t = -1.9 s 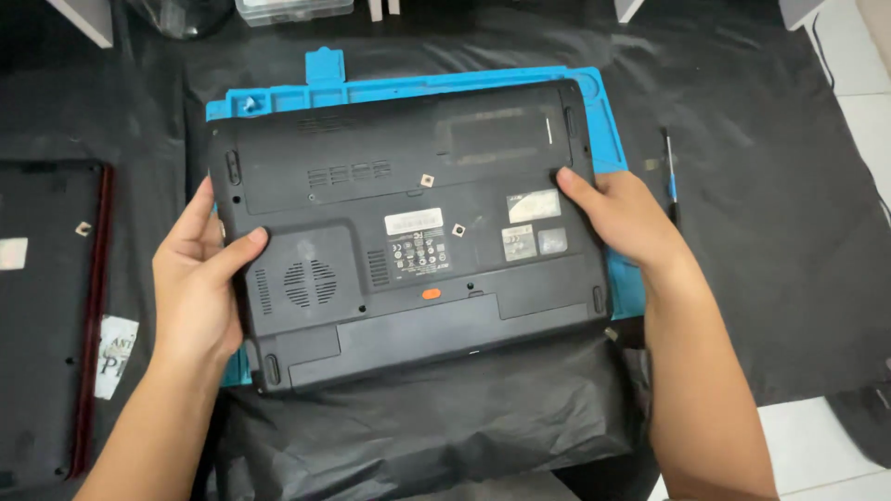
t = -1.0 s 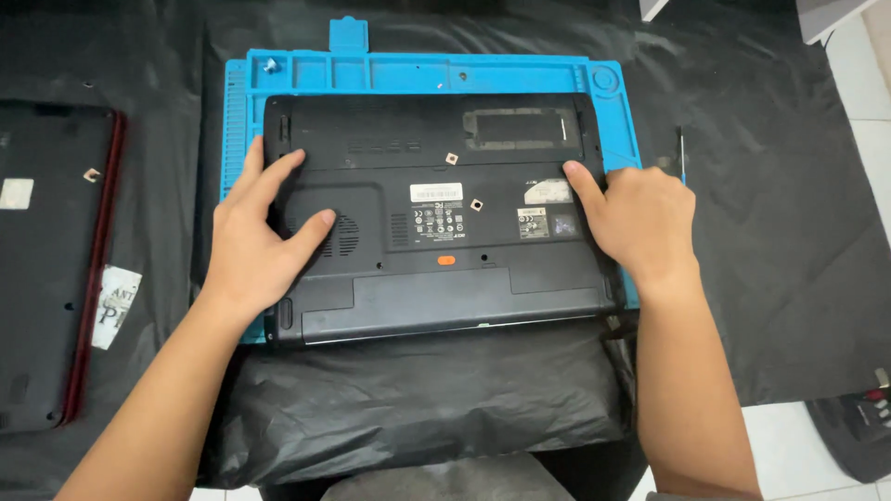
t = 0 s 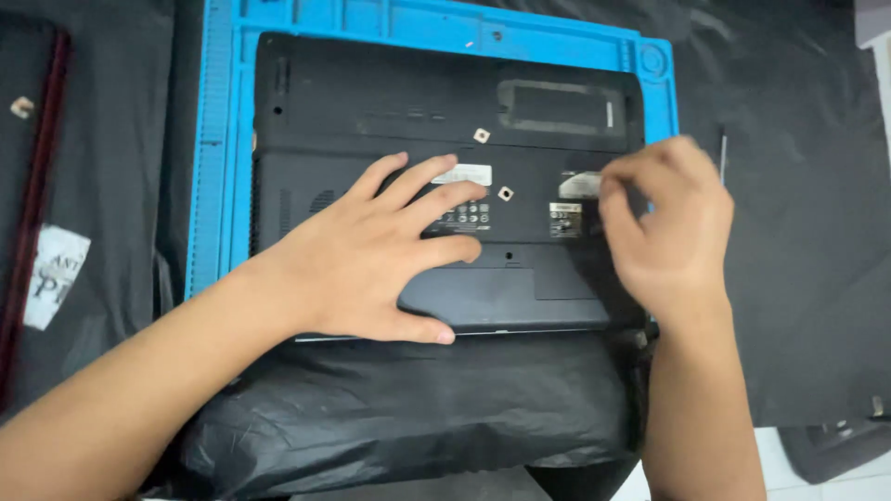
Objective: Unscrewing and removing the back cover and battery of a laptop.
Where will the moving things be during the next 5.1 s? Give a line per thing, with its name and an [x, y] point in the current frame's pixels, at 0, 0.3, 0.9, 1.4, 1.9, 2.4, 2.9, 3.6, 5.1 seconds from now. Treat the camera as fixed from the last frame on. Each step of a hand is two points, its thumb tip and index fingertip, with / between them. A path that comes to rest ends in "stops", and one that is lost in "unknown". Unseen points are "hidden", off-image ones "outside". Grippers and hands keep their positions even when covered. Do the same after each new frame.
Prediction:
black laptop battery with blue label: [466, 301] [466, 301] [466, 301] [466, 301] [449, 295] [456, 300] [475, 319] [492, 178] [480, 195]
left hand: [446, 338]/[461, 256] [442, 336]/[457, 251] [435, 346]/[453, 257] [436, 340]/[456, 255] [448, 336]/[450, 260] [433, 338]/[453, 265] [426, 353]/[412, 328] [394, 166]/[415, 146] [389, 201]/[414, 190]
right hand: [608, 178]/[620, 173] [532, 270]/[518, 263] [527, 269]/[516, 271] [511, 271]/[513, 271] [472, 303]/[526, 281] [470, 346]/[509, 278] [501, 350]/[522, 305] [605, 212]/[614, 190] [570, 196]/[630, 207]

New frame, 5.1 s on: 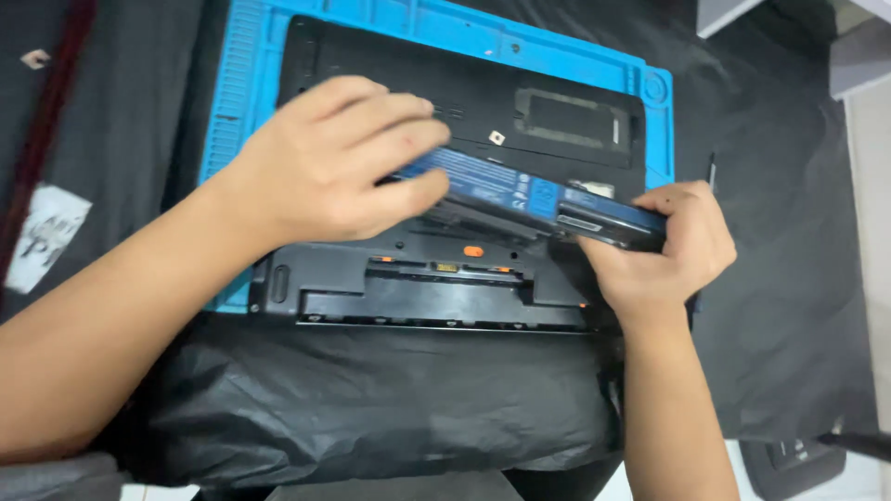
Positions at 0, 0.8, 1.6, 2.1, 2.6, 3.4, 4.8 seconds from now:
black laptop battery with blue label: [494, 192] [425, 191] [125, 110] [350, 110] [664, 309] [873, 274] [724, 290]
left hand: [411, 188]/[442, 177] [422, 200]/[433, 139] [149, 226]/[65, 121] [300, 257]/[276, 141] [563, 319]/[651, 314] [376, 287]/[407, 214] [383, 302]/[412, 210]
right hand: [580, 202]/[638, 216] [570, 207]/[604, 178] [605, 211]/[627, 189] [616, 232]/[671, 180] [669, 378]/[703, 308] [745, 336]/[828, 325] [674, 280]/[688, 270]

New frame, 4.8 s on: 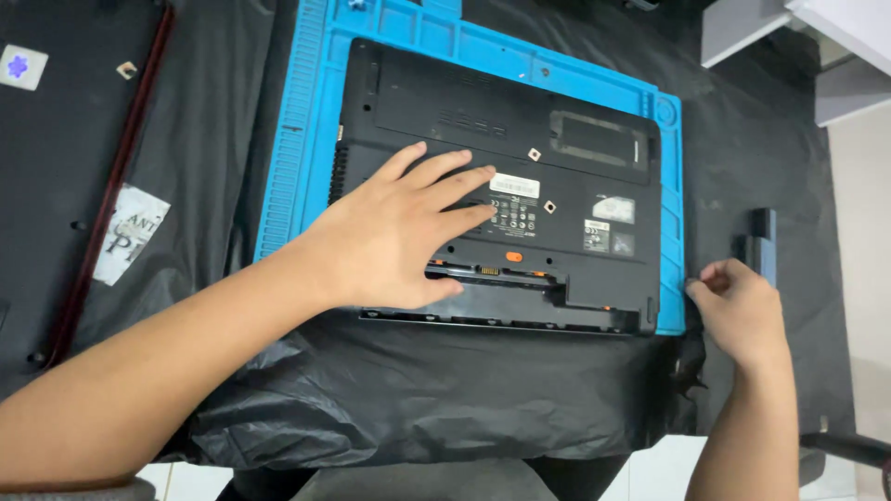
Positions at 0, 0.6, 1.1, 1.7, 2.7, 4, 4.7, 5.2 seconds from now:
black and blue screwdriver: hidden [713, 259] [700, 194] [672, 64] [678, 70] [690, 82] [679, 81] [679, 86]
left hand: [453, 293]/[484, 208] [462, 284]/[484, 208] [466, 289]/[492, 202] [472, 278]/[495, 198] [476, 273]/[499, 197] [638, 120]/[661, 92] [641, 108]/[654, 86] [647, 121]/[631, 90]
right hand: [695, 285]/[707, 276] [715, 288]/[732, 272] unknown

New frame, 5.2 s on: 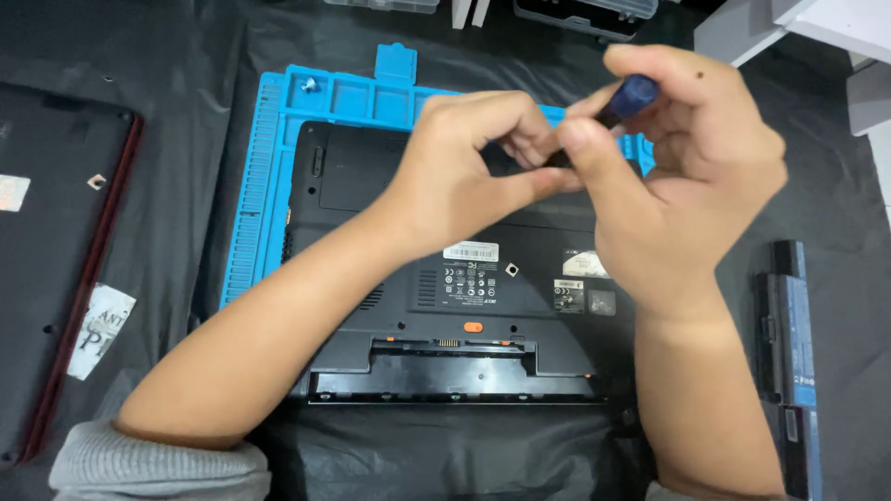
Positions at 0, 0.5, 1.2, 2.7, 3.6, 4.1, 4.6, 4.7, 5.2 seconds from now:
black and blue screwdriver: [571, 150] [572, 141] [570, 149] [605, 140] [582, 137] [559, 155] stops
left hand: [565, 179]/[543, 148] [547, 166]/[565, 134] [479, 201]/[507, 157] [467, 201]/[502, 178] [314, 146]/[307, 127] [285, 93]/[283, 78] [306, 77]/[309, 68] [306, 82]/[307, 70] [345, 101]/[348, 91]
right hand: [567, 120]/[616, 57] [587, 112]/[630, 39] [586, 108]/[671, 32] [655, 130]/[749, 33] [635, 103]/[698, 34] [599, 102]/[637, 47] [584, 103]/[615, 52] [584, 104]/[615, 53] [583, 112]/[616, 57]

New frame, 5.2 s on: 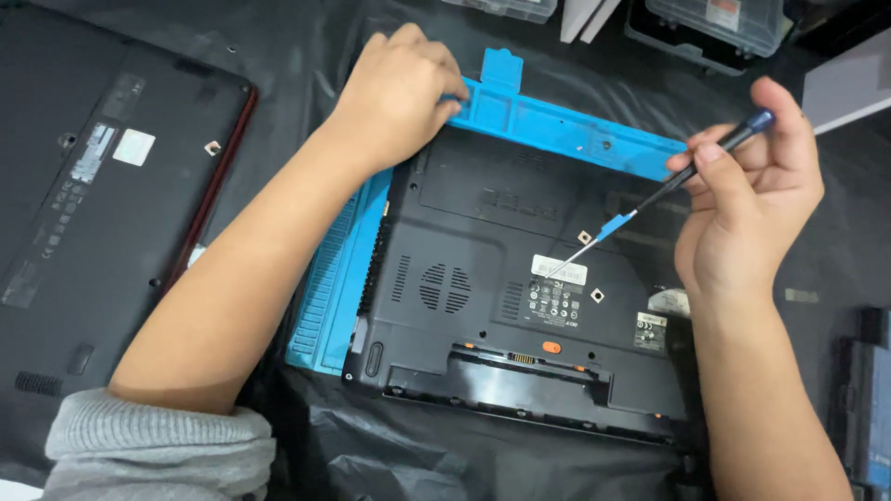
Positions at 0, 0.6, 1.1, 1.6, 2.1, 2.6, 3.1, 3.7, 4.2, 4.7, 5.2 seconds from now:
black and blue screwdriver: [663, 191] [661, 195] [662, 195] [678, 196] [714, 188] [865, 232] [884, 222] outside [889, 253] [870, 249] [875, 253]
left hand: [451, 110]/[456, 100] [431, 96]/[441, 81] [414, 87]/[409, 86] [468, 93]/[474, 102] [533, 136]/[541, 133] [563, 247]/[588, 202] [560, 238]/[588, 192] [560, 232]/[585, 184] [755, 245]/[784, 208] [840, 261]/[838, 249] [868, 259]/[852, 261]
right hand: [705, 150]/[752, 97] [715, 146]/[762, 97] [726, 145]/[778, 92] [744, 146]/[801, 92] [802, 133]/[872, 83] outside outside outside outside outside outside

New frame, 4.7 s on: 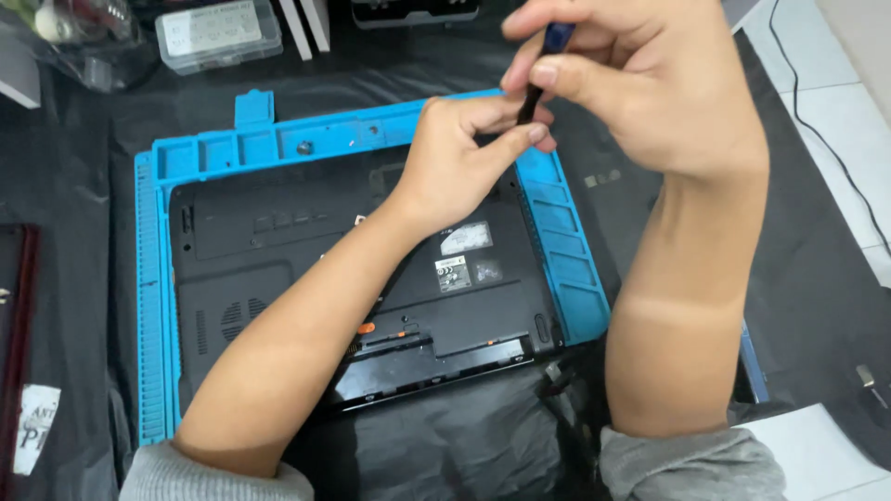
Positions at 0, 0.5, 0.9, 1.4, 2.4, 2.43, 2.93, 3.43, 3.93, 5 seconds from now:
black and blue screwdriver: [529, 107] [522, 109] [515, 105] [514, 107] [506, 100] [505, 100] [505, 102] [510, 90] [576, 64] hidden
left hand: [539, 127]/[545, 117] [536, 115]/[541, 123] [538, 119]/[507, 121] [491, 150]/[497, 139] [492, 146]/[496, 131] [492, 145]/[495, 131] [490, 146]/[495, 130] [490, 140]/[494, 134] [482, 163]/[501, 150] [232, 157]/[231, 144]
right hand: [543, 60]/[519, 22] [541, 76]/[520, 47] [515, 67]/[494, 34] [523, 58]/[512, 20] [516, 55]/[508, 13] [525, 55]/[513, 21] [512, 49]/[519, 18] [532, 48]/[533, 28] [647, 12]/[646, 12] unknown

